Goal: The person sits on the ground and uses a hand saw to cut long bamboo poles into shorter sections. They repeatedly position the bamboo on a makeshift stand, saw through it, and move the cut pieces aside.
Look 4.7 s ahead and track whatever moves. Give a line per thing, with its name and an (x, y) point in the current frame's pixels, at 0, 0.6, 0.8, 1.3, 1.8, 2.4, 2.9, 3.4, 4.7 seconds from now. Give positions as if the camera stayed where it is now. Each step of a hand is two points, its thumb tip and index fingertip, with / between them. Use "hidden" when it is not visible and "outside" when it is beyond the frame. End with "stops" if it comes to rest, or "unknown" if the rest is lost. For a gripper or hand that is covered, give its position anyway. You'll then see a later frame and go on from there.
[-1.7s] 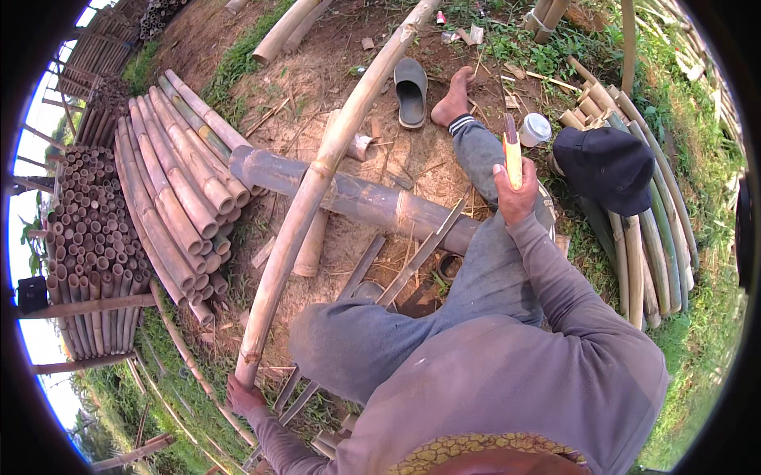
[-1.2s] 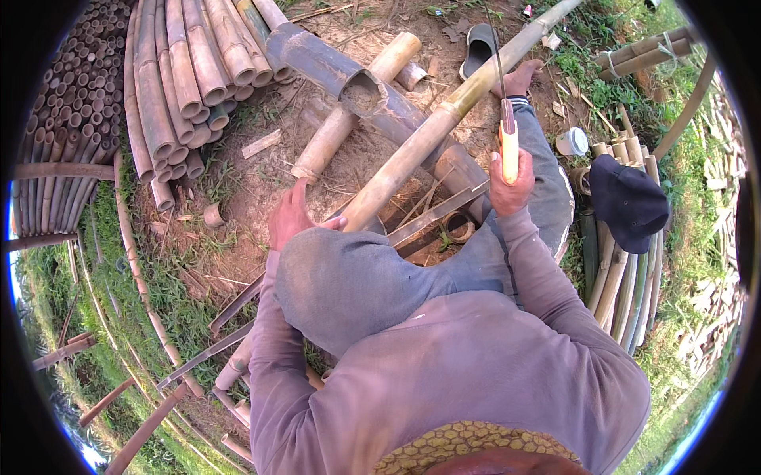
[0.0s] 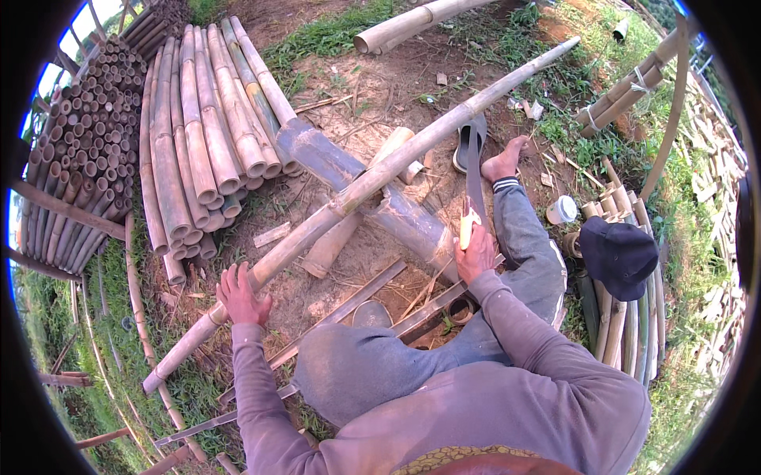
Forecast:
hand saw with orange handle: (473, 196) (454, 210) (454, 210) (454, 210) (454, 210) (454, 210) (454, 210) (454, 210) (467, 199)
long bamboo pole: (315, 226) (295, 235) (295, 235) (295, 235) (295, 235) (295, 235) (295, 235) (295, 235) (298, 257)
long thin bamboo measuring strip: (398, 329) (293, 366) (279, 331) (273, 298) (279, 278) (282, 263) (280, 258) (291, 250) (291, 262)
left hand: (267, 293)/(249, 265) (323, 351)/(314, 349) (314, 323)/(304, 318) (338, 268)/(326, 266) (383, 235)/(368, 226) (386, 202)/(374, 194) (382, 199)/(368, 193) (383, 200)/(371, 190) (274, 295)/(261, 277)
right hand: (457, 240)/(473, 224) (429, 301)/(424, 280) (439, 258)/(437, 245) (456, 192)/(452, 170) (491, 149)/(487, 128) (487, 118)/(479, 104) (478, 120)/(469, 105) (477, 124)/(468, 110) (468, 255)/(468, 233)

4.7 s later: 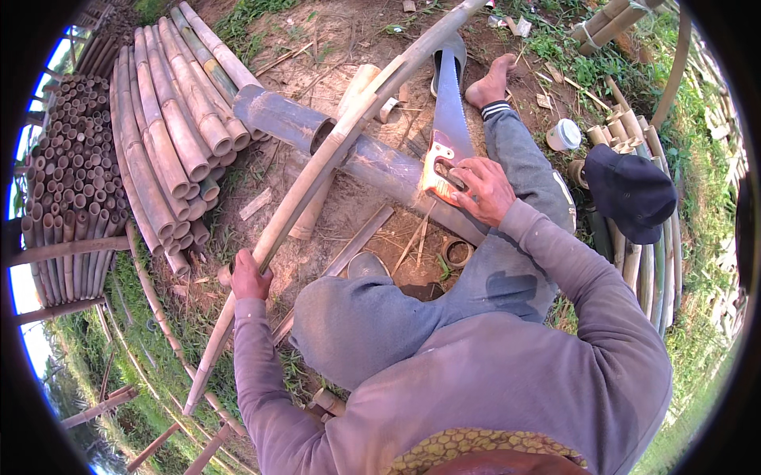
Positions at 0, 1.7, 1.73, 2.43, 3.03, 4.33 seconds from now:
hand saw with orange handle: (448, 133) (467, 133) (467, 133) (467, 133) (453, 132) (446, 205)
long bamboo pole: (289, 220) (259, 247) (259, 247) (259, 247) (292, 198) (290, 192)
long thin bamboo measuring strip: (274, 232) (225, 325) (225, 325) (236, 269) (260, 255) (275, 254)
left hand: (268, 266)/(251, 251) (259, 292)/(243, 290) (259, 291)/(243, 290) (296, 205)/(280, 187) (290, 203)/(280, 187) (283, 202)/(274, 186)
right hand: (456, 196)/(452, 171) (340, 154)/(320, 146) (341, 153)/(321, 146) (326, 155)/(311, 147) (433, 196)/(446, 173) (508, 261)/(519, 247)

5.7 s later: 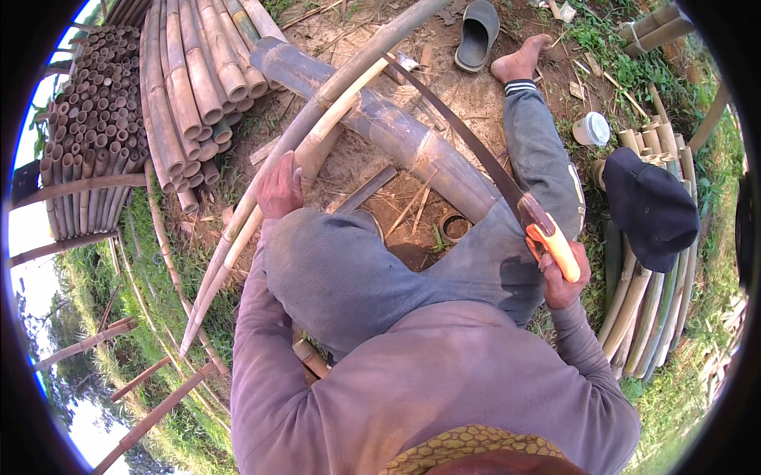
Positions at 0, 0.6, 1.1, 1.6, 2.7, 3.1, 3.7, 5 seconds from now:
hand saw with orange handle: (493, 169) (433, 124) (428, 113) (426, 116) (400, 87) (401, 82) (390, 67) (401, 74)
long bamboo pole: (289, 140) (294, 133) (296, 138) (293, 140) (292, 145) (279, 158) stops
long thin bamboo measuring strip: (266, 204) (392, 199) stops
left hand: (300, 170)/(289, 152) (332, 114)/(307, 110) (353, 70)/(337, 72) (354, 69)/(335, 72) (354, 70)/(338, 70) (323, 126)/(306, 115) (324, 121)/(309, 113) (322, 123)/(309, 110)
right hand: (545, 258)/(548, 247) (474, 186)/(484, 169) (465, 171)/(477, 156) (468, 170)/(478, 157) (431, 128)/(444, 125) (429, 124)/(436, 98) (413, 99)/(418, 75) (422, 102)/(428, 80)

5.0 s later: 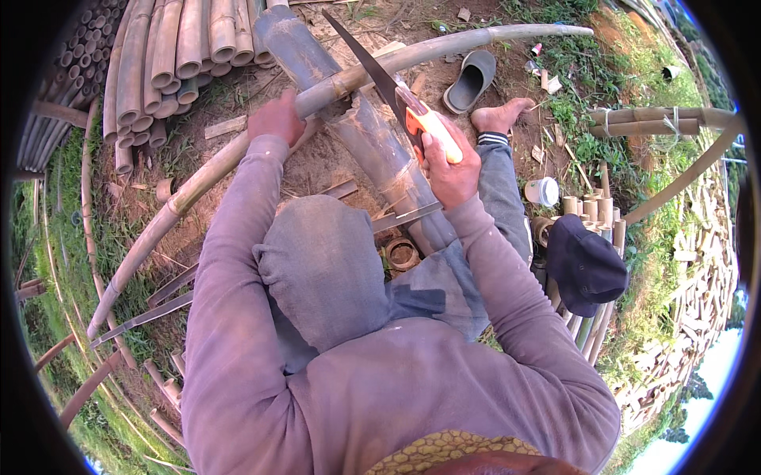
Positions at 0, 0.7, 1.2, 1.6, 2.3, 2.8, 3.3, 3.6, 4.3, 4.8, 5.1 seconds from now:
hand saw with orange handle: (394, 95) (424, 148) (407, 119) (387, 84) (381, 80) (378, 75) (404, 117) (405, 124) (432, 176) (414, 139) (385, 91)
right hand: (424, 135)/(434, 116) (462, 207)/(470, 179) (440, 164)/(447, 143) (418, 122)/(426, 106) (406, 112)/(416, 95) (400, 96)/(409, 78) (431, 157)/(438, 138) (430, 177)/(446, 152) (459, 227)/(470, 203) (447, 191)/(454, 168) (409, 127)/(420, 108)

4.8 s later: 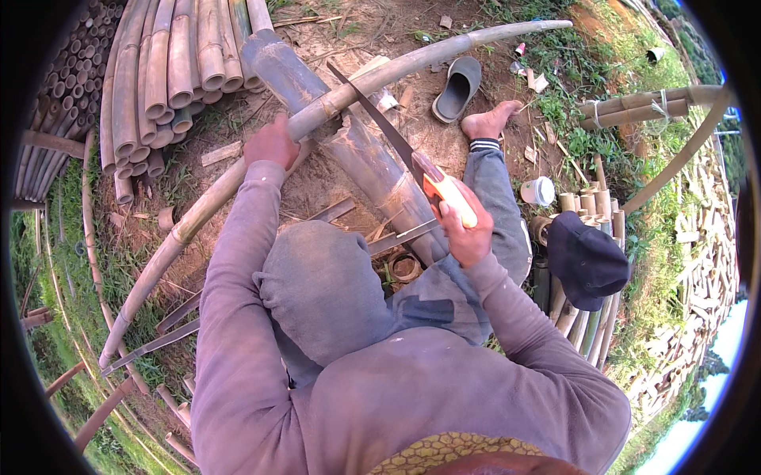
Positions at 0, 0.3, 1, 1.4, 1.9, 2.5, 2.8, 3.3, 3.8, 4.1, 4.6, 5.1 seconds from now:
hand saw with orange handle: (407, 154) (376, 109) (358, 79) (412, 170) (419, 177) (417, 173) (384, 100) (410, 100) (414, 135) stops
long bamboo pole: (233, 178) (237, 177) (238, 174) (235, 181) (234, 182) (235, 182) (230, 185) (208, 208) (205, 222) (214, 190) (189, 35) (137, 57)
left hand: (294, 143)/(283, 128) (299, 145)/(287, 130) (299, 141)/(287, 124) (297, 144)/(284, 129) (297, 145)/(284, 129) (300, 145)/(284, 129) (303, 143)/(283, 123) (187, 252)/(187, 268) (185, 231)/(195, 224) (244, 191)/(250, 178) (181, 48)/(199, 48) (170, 182)/(191, 146)
right hand: (443, 203)/(448, 180) (401, 143)/(411, 123) (377, 104)/(383, 89) (446, 211)/(451, 187) (450, 217)/(455, 194) (449, 217)/(453, 194) (412, 148)/(424, 121) (369, 156)/(375, 117) (431, 152)/(432, 114) (525, 228)/(541, 201) (432, 265)/(433, 230) (167, 147)/(184, 130)

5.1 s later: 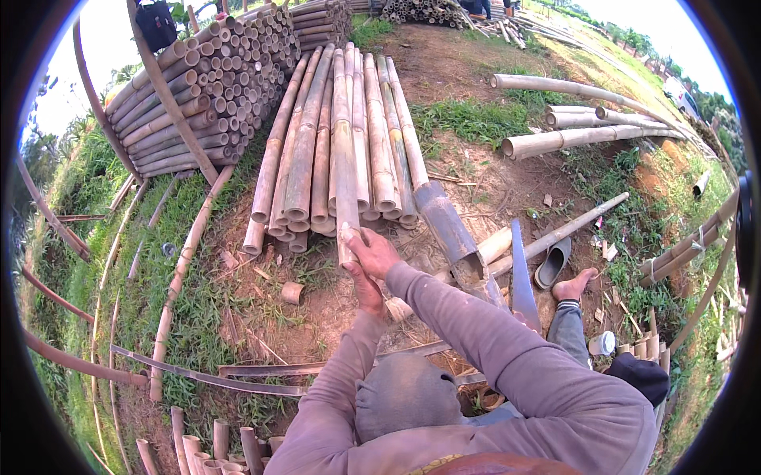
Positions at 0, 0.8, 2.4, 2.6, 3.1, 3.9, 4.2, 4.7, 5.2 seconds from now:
hand saw with orange handle: (523, 291) (528, 294) (546, 305) (547, 296) (539, 298) (539, 298) (539, 298) (539, 298) (550, 295)
long bamboo pole: (344, 148) (358, 179) stops
short split bamboo measuring slat: (323, 368) (323, 368) (323, 368) (323, 368) (347, 368) (360, 322) (357, 315) (360, 296) (351, 299)
slender bamboo pole section: (562, 232) (562, 232) (431, 277) (411, 285) (397, 291) (397, 291) (397, 291) (462, 269) (467, 263)
left hand: (343, 265)/(357, 247) (460, 269)/(458, 256) (230, 342)/(227, 318) (235, 338)/(219, 316) (332, 371)/(332, 358) (339, 324)/(342, 317) (330, 319)/(336, 310) (384, 312)/(380, 284) (402, 289)/(402, 278)
right hand: (350, 237)/(359, 232) (522, 346)/(534, 332) (530, 328)/(546, 315) (526, 314)/(540, 294) (452, 337)/(443, 320) (463, 312)/(452, 293) (453, 301)/(444, 283) (444, 282)/(437, 266) (511, 302)/(520, 296)

